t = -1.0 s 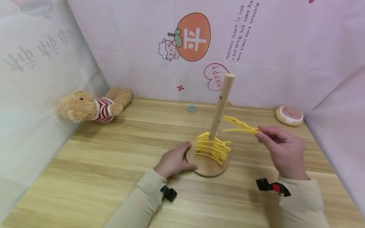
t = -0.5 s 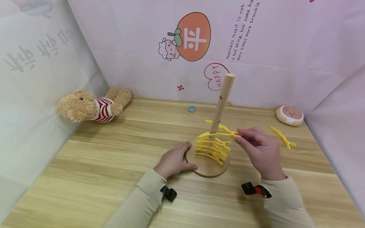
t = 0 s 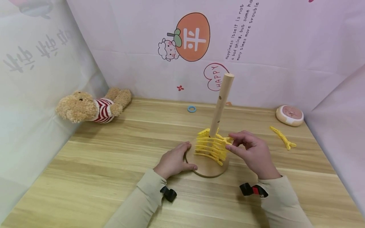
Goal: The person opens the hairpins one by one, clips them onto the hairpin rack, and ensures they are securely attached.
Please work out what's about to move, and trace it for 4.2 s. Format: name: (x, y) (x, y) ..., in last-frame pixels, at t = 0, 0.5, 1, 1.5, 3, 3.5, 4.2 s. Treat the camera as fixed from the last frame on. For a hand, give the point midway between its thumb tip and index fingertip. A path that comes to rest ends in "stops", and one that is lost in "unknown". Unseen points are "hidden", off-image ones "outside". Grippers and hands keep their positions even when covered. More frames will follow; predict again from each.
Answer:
right hand: (231, 141) (228, 143) (229, 142) (231, 140) (262, 128) (283, 130) (289, 145)

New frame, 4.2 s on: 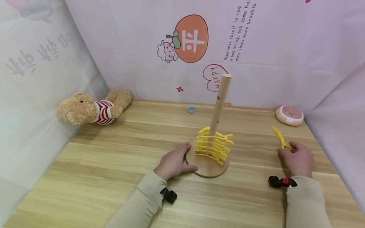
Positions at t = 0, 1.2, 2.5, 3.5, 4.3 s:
yellow plastic hairpin: (282, 139) (277, 117) (231, 124) (220, 128) hidden
right hand: (289, 145) (293, 124) (252, 130) (237, 135) unknown

